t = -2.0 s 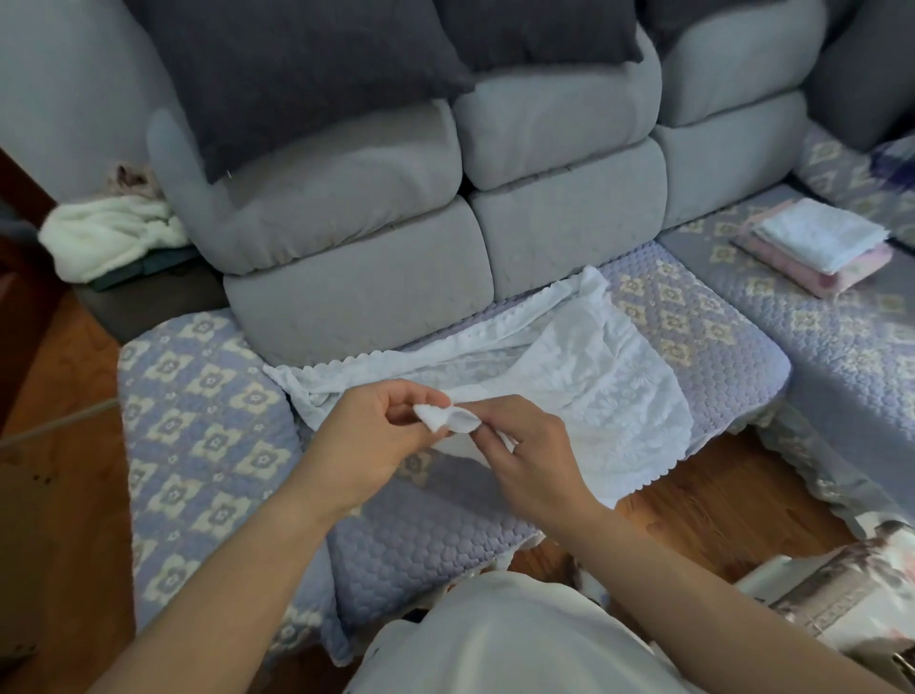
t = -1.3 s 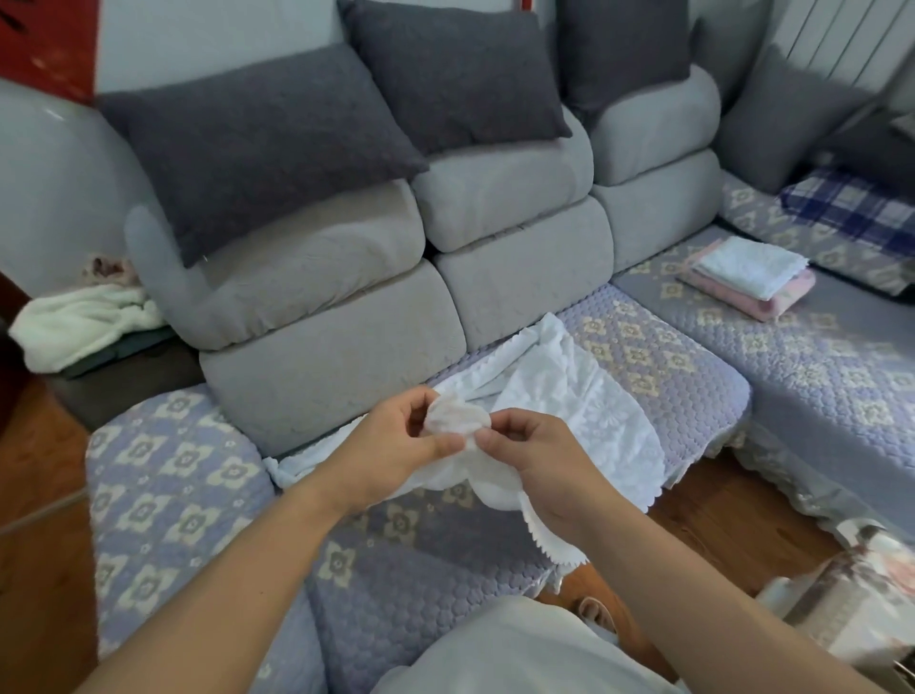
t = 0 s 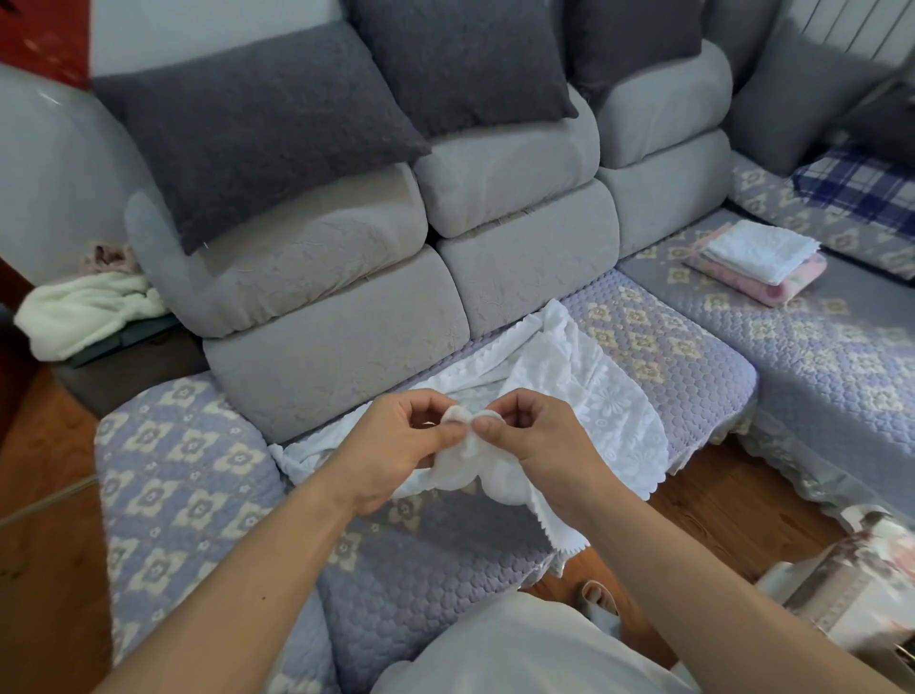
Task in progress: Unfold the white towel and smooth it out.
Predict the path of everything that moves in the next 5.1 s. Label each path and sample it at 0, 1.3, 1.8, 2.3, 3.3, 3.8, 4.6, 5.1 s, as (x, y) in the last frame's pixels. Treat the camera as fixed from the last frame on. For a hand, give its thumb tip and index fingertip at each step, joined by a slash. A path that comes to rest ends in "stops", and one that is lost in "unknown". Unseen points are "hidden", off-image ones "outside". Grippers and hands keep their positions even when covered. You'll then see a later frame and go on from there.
white lace towel with scalloped edges: (550, 375) (557, 370) (559, 369) (487, 395) (522, 351) (615, 307) (646, 293) (669, 236)
left hand: (465, 424)/(465, 428) (470, 415)/(459, 421) (467, 393)/(472, 409) (482, 300)/(477, 321) (517, 179)/(513, 179) (608, 153)/(601, 145) (644, 163)/(618, 170) (684, 47)/(675, 67)
right hand: (471, 421)/(483, 424) (481, 423)/(486, 422) (485, 403)/(481, 410) (505, 413)/(523, 376) (562, 273)/(567, 302) (621, 219)/(612, 213) (619, 234)/(615, 188) (696, 174)/(693, 183)

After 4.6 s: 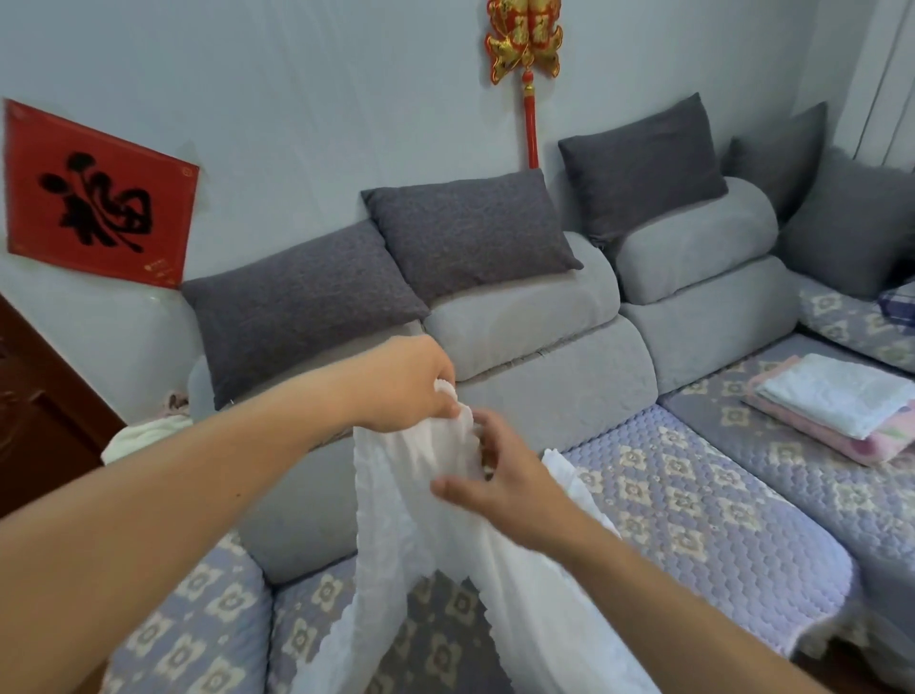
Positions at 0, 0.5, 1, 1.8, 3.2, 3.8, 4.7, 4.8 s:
white lace towel with scalloped edges: (457, 544) (483, 482) (493, 493) (495, 489) (498, 489) (503, 480) (509, 362) (512, 361)
left hand: (462, 404)/(442, 408) (467, 316)/(458, 334) (484, 383)/(485, 394) (470, 339)/(468, 341) (476, 332)/(482, 345) (512, 319)/(481, 330) (486, 101)/(459, 114) (470, 115)/(440, 131)
right hand: (430, 478)/(446, 421) (547, 400)/(539, 412) (534, 365)/(554, 394) (490, 412)/(498, 366) (526, 368)/(543, 396) (547, 397)/(535, 349) (575, 323)/(585, 268) (592, 310)/(588, 282)

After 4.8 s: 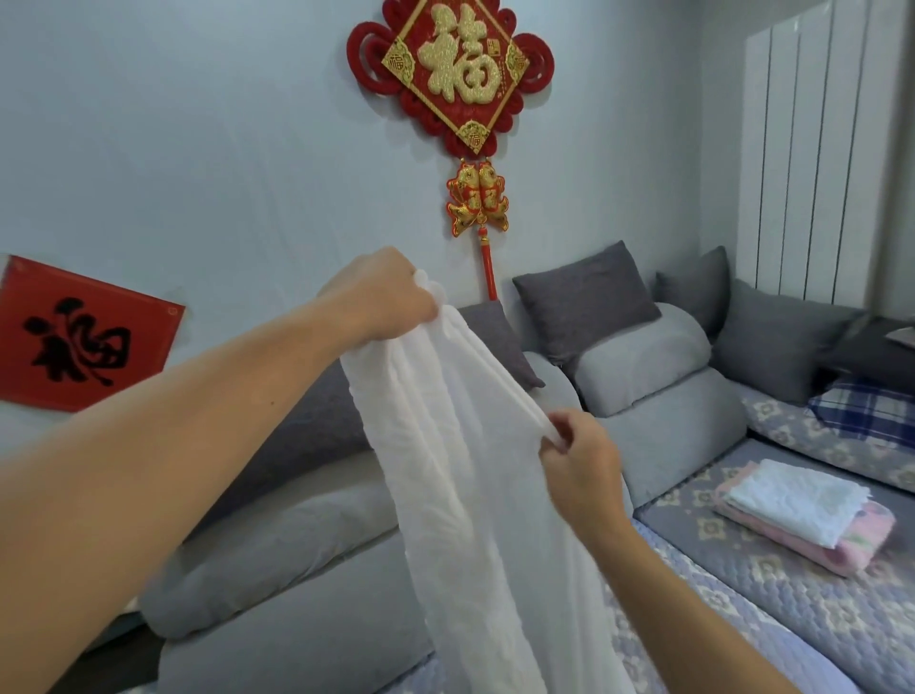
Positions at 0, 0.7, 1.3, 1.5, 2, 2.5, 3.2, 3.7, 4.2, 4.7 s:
white lace towel with scalloped edges: (479, 501) (497, 675) outside outside outside outside outside (457, 689) outside outside
left hand: (433, 297)/(409, 309) (415, 533)/(411, 547) (395, 563)/(395, 573) (392, 556)/(389, 563) (398, 594)/(393, 593) (517, 648)/(504, 612) (445, 518)/(405, 543) (327, 489)/(311, 520) (265, 556)/(253, 578) (250, 591)/(240, 618)
right hand: (549, 445)/(542, 420) (551, 600)/(540, 611) (540, 617)/(529, 643) (535, 612)/(533, 638) (559, 631)/(538, 611) (509, 628)/(505, 626) (579, 693)/outside outside (688, 576)/(696, 579) outside

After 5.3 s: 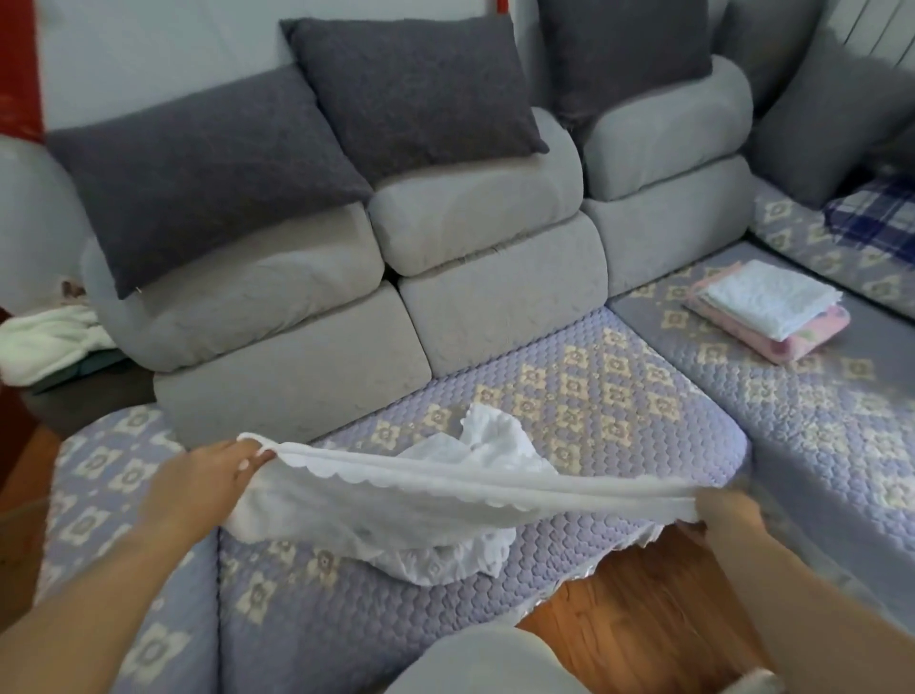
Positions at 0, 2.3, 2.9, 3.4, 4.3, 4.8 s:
white lace towel with scalloped edges: (436, 501) (530, 374) (507, 398) (462, 372) (414, 359) (414, 358)
left hand: (263, 442)/(252, 455) (407, 446)/(381, 466) (444, 436)/(443, 441) (461, 444)/(460, 444) (443, 430)/(435, 407) (436, 413)/(433, 406)
right hand: (703, 498)/(696, 503) (726, 328)/(717, 320) (505, 413)/(501, 376) (484, 401)/(481, 413) (483, 350)/(497, 375) (497, 358)/(487, 361)

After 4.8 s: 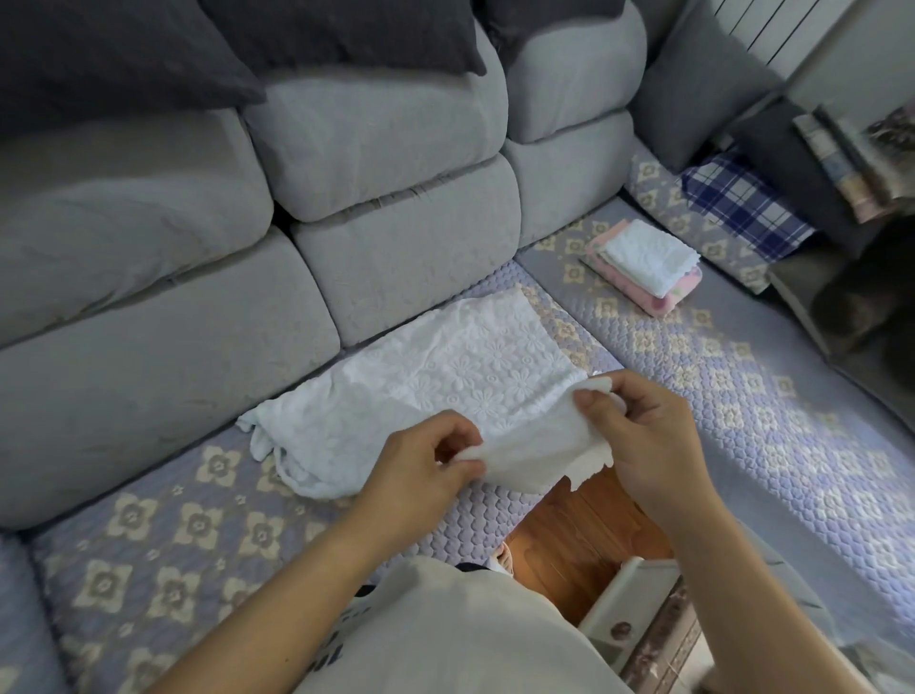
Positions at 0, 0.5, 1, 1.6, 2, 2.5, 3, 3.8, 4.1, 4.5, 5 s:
white lace towel with scalloped edges: (443, 389) (442, 392) (449, 397) (430, 394) (415, 405) (448, 409) (449, 416) (440, 416) (446, 413) (449, 415) (459, 419)
left hand: (480, 460)/(482, 455) (476, 471)/(479, 475) (477, 482)/(467, 494) (459, 456)/(465, 456) (469, 481)/(474, 447) (411, 473)/(417, 461) (425, 502)/(414, 503) (397, 507)/(435, 483) (401, 480)/(412, 470) (417, 494)/(405, 494) (377, 441)/(373, 456)
right hand: (577, 392)/(575, 401) (584, 392)/(566, 394) (641, 368)/(605, 386) (535, 436)/(520, 429) (528, 441)/(511, 455) (589, 383)/(578, 405) (605, 367)/(592, 386) (601, 361)/(587, 377) (601, 359)/(587, 375) (616, 357)/(606, 372) (557, 428)/(553, 429)

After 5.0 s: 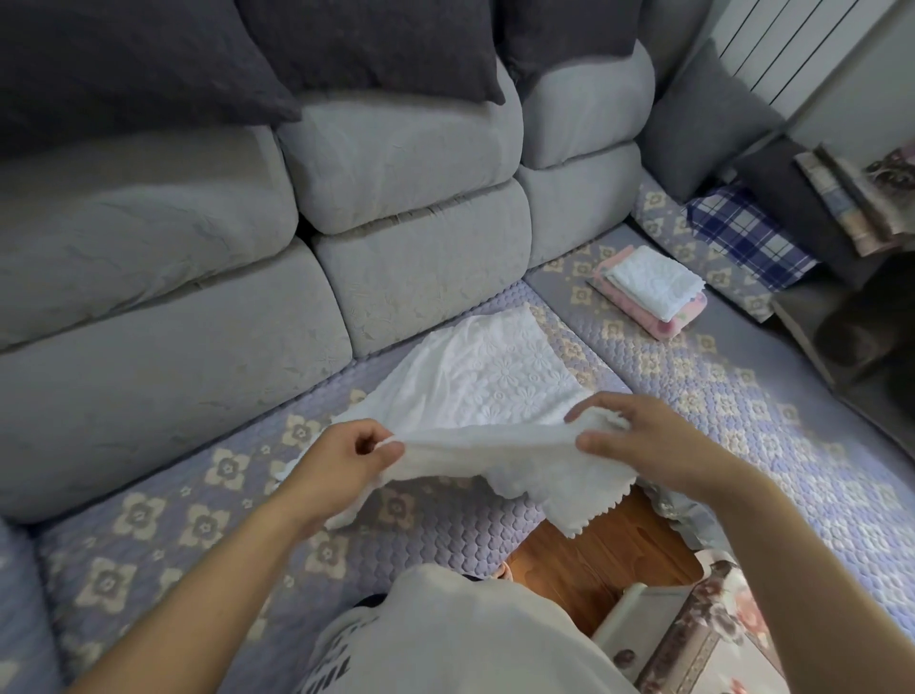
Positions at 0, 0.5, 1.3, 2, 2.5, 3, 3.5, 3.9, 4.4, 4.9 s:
white lace towel with scalloped edges: (479, 422) (482, 363) (526, 416) (515, 409) (507, 412) (516, 402) (523, 403) (511, 404) (484, 438) (571, 436)
left hand: (398, 441)/(393, 457) (539, 426)/(513, 424) (502, 430)/(498, 393) (440, 414)/(431, 417) (426, 439)/(432, 431) (488, 444)/(482, 424) (430, 452)/(423, 466) (419, 470)/(398, 482) (521, 327)/(520, 309) (492, 426)/(494, 397)
right hand: (575, 434)/(571, 435) (507, 464)/(483, 395) (543, 338)/(550, 341) (548, 317)/(555, 320) (537, 315)/(545, 316) (527, 317)/(537, 316) (585, 285)/(591, 289) (608, 261)/(619, 265) (500, 388)/(486, 344) (601, 296)/(611, 318)

